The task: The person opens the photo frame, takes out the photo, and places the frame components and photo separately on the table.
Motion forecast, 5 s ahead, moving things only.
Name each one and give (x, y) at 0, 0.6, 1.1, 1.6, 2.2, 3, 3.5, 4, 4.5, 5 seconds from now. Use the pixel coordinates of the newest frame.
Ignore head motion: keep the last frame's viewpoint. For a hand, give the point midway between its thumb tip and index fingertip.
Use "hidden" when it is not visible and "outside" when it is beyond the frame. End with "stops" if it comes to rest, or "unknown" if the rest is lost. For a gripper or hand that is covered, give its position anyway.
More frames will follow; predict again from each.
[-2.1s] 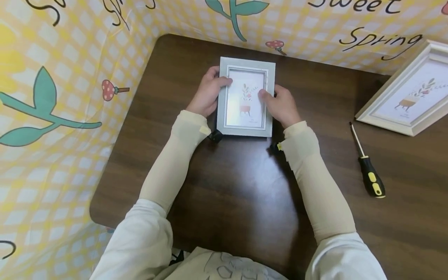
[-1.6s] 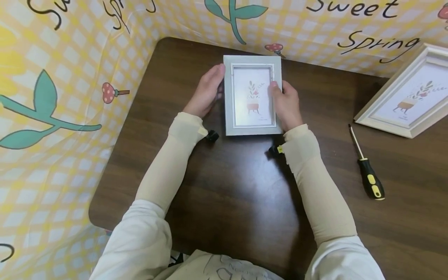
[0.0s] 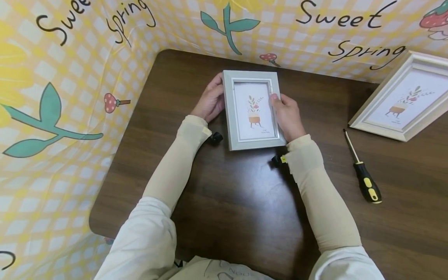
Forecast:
gray photo frame: (254, 110) (256, 104) (260, 106) (255, 101) (250, 106) (199, 96) (181, 98) (185, 98) (189, 89) (218, 91)
photo of a potted plant: (253, 111) (251, 109) (238, 104) (234, 101) stops
brown cardboard backing with stand: hidden (236, 145) (222, 119) (212, 119) stops
clear glass pane: (253, 110) (256, 105) (259, 106) (255, 101) (250, 106) (200, 95) (182, 98) (186, 98) (191, 89) (219, 91)
left hand: (224, 83) (231, 90) (222, 83) (222, 76) (226, 83) (175, 89) (160, 91) (163, 92) (169, 85) (199, 90)
right hand: (265, 94) (266, 94) (270, 93) (266, 89) (261, 92) (212, 92) (193, 105) (199, 97) (204, 87) (230, 86)

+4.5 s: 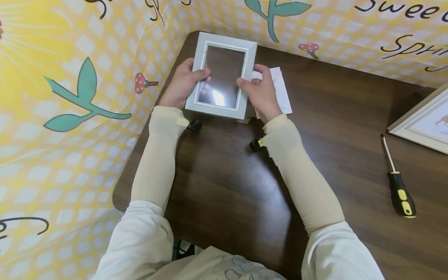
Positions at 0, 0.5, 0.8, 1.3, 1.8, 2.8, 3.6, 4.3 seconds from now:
gray photo frame: (221, 75) (252, 81) (263, 87) (261, 86) (202, 77) stops
photo of a potted plant: (276, 91) (276, 91) (276, 91) (276, 91) (276, 91) (273, 97) (268, 98) (268, 99)
brown cardboard backing with stand: (246, 118) (246, 118) (246, 118) (246, 118) (246, 118) (246, 118) (255, 121) (252, 122)
clear glass pane: (221, 76) (251, 81) (263, 88) (261, 92) (264, 99) stops
left hand: (201, 70) (231, 78) (240, 85) (231, 79) (178, 67) (215, 66) (245, 80) (255, 87)
right hand: (237, 75) (266, 76) (276, 82) (274, 82) (290, 90) (279, 102) (278, 91) (281, 79)

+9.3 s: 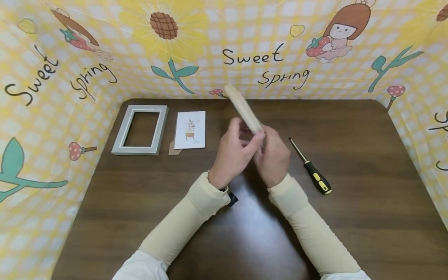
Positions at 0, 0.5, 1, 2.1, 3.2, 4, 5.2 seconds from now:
cream white photo frame: (244, 114) (238, 122) (242, 137) (241, 154) (243, 161) stops
black and yellow screwdriver: (312, 170) (312, 170) (312, 170) (312, 170) (274, 153) (265, 151) (251, 137)
left hand: (249, 126) (215, 120) (213, 124) (215, 144) (221, 151) (221, 157) (222, 157)
right hand: (253, 131) (229, 142) (255, 137) (253, 155) (273, 160) (265, 154) (254, 142)

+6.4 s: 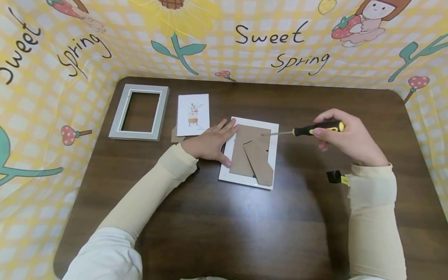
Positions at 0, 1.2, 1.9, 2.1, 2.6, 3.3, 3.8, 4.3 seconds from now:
black and yellow screwdriver: (307, 130) (244, 118) (242, 119) (236, 122) (237, 125) (232, 132) (258, 132) (282, 133)
right hand: (302, 126) (222, 108) (219, 107) (210, 117) (210, 116) (206, 134) (241, 130) (272, 125)

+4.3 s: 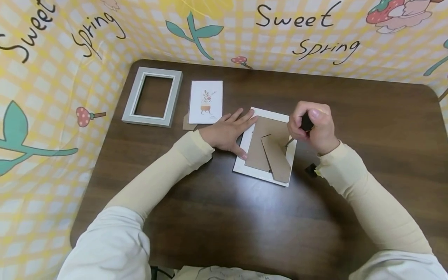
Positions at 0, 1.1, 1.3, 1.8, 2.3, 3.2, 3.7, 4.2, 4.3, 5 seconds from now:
black and yellow screwdriver: (302, 128) (306, 128) (306, 129) (313, 122) (326, 161) (329, 153) (307, 141) (300, 137) (298, 136) (298, 140)
right hand: (292, 118) (295, 119) (298, 119) (311, 110) (325, 149) (349, 144) (319, 110) (304, 106) (300, 106) (301, 111)

